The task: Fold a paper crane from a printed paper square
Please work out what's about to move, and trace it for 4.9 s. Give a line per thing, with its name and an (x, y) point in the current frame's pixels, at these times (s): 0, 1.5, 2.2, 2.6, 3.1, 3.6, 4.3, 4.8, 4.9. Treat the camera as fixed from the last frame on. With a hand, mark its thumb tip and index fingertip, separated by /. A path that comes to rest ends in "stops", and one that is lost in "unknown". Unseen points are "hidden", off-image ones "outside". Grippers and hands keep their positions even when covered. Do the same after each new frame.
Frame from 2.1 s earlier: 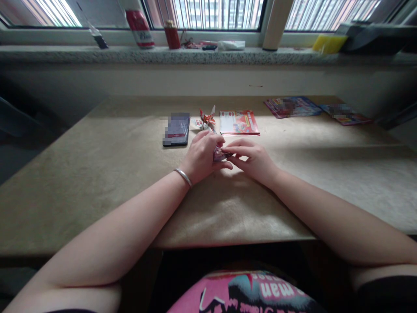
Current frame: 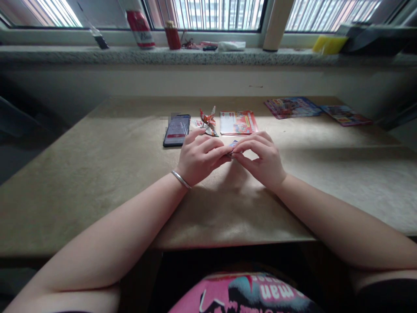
left hand: (231, 158)/(231, 152) (229, 156)/(227, 155) (228, 156)/(227, 155) (225, 151)/(224, 150) (215, 146)/(217, 146) (222, 148)/(222, 147) (221, 147)/(219, 149) stops
right hand: (233, 153)/(235, 155) (234, 154)/(235, 156) (235, 154)/(235, 155) (237, 153)/(235, 149) (241, 147)/(239, 145) (240, 148)/(240, 150) (240, 148)/(240, 152) (238, 151)/(237, 154) (238, 150)/(237, 154)

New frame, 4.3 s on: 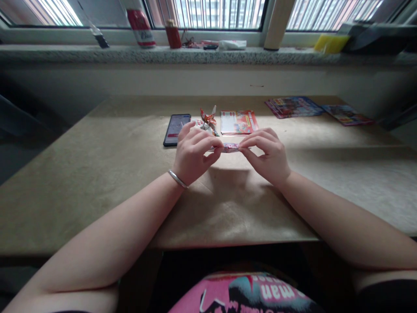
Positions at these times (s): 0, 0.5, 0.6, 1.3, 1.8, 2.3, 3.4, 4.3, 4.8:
folded blue and pink printed paper: (229, 148) (229, 149) (230, 149) (229, 140) (226, 137) (230, 140) (231, 148) (230, 146) (231, 144)
left hand: (222, 146)/(220, 148) (220, 149)/(221, 151) (221, 149)/(222, 151) (216, 143)/(217, 141) (214, 139)/(214, 140) (218, 142)/(211, 133) (230, 154)/(227, 151) (235, 153)/(230, 145) (234, 158)/(230, 143)
right hand: (241, 148)/(241, 151) (239, 150)/(238, 153) (239, 150)/(238, 153) (243, 145)/(242, 147) (240, 144)/(245, 140) (239, 146)/(244, 141) (233, 153)/(233, 150) (228, 154)/(233, 149) (227, 159)/(233, 148)

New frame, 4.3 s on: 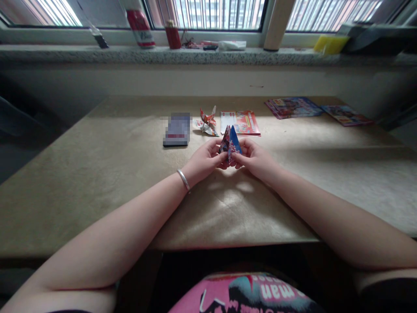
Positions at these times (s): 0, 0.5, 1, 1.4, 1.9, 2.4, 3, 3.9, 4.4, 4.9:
folded blue and pink printed paper: (231, 146) (232, 144) (232, 147) (230, 150) (230, 153) stops
left hand: (235, 154)/(230, 145) (234, 159)/(230, 143) (234, 162)/(233, 143) (230, 149)/(231, 148) (232, 148)/(227, 147) (231, 152)/(228, 146) (233, 152)/(228, 151) (230, 156)/(230, 158) (233, 152)/(230, 147) (231, 150)/(223, 144)
right hand: (228, 155)/(233, 149) (228, 160)/(233, 149) (228, 161)/(231, 150) (229, 155)/(225, 150) (230, 152)/(235, 153) (231, 149)/(236, 151) (232, 150)/(236, 150) (235, 157)/(234, 159) (235, 147)/(235, 147) (232, 152)/(234, 144)

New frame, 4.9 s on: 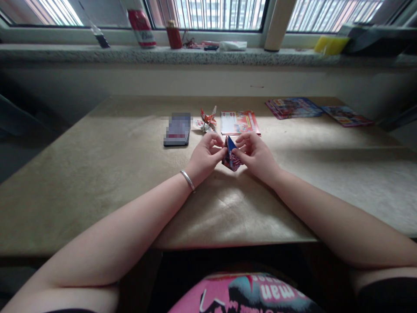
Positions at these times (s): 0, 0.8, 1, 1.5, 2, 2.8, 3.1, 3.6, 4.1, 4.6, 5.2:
left hand: (232, 151)/(224, 144) (228, 157)/(229, 149) (228, 159)/(229, 151) (231, 163)/(228, 160) (232, 168)/(228, 153) (228, 161)/(229, 150) (227, 164)/(226, 163) (225, 166)/(226, 165) (227, 165)/(235, 162) (225, 167)/(235, 162) (224, 171)/(233, 163)
right hand: (232, 152)/(235, 144) (232, 156)/(227, 148) (232, 157)/(228, 150) (232, 159)/(228, 152) (231, 164)/(227, 150) (234, 158)/(229, 146) (234, 159)/(229, 146) (227, 171)/(227, 149) (238, 152)/(242, 147) (236, 160)/(229, 155) (241, 154)/(239, 142)

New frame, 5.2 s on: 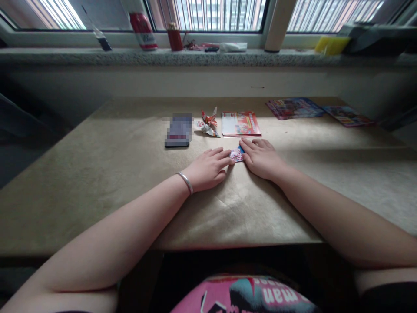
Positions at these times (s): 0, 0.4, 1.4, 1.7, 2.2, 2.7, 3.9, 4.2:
folded blue and pink printed paper: (237, 155) (238, 153) (239, 154) (237, 155) (238, 155) (235, 155) (228, 158) (228, 159)
left hand: (224, 172)/(234, 164) (225, 170)/(235, 164) (230, 169)/(238, 161) (229, 169)/(237, 160) (223, 169)/(236, 162) (214, 160)/(217, 161) (222, 157)/(220, 159) (221, 157)/(221, 154)
right hand: (242, 155)/(240, 143) (247, 147)/(246, 138) (248, 148)/(242, 144) (243, 156)/(238, 155) (255, 151)/(248, 151) (244, 159)/(248, 153) (236, 157)/(234, 158) (235, 157)/(231, 152)

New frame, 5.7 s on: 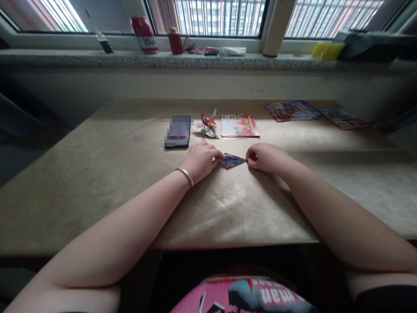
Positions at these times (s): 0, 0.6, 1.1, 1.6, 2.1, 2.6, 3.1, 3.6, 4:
right hand: (250, 161)/(249, 163) (234, 161)/(234, 161) (238, 160)/(238, 160) (236, 153)/(235, 149) (236, 157)/(234, 157) (236, 159)/(233, 160) (233, 161)/(232, 163) (232, 164)/(229, 166) (236, 162)/(231, 164)

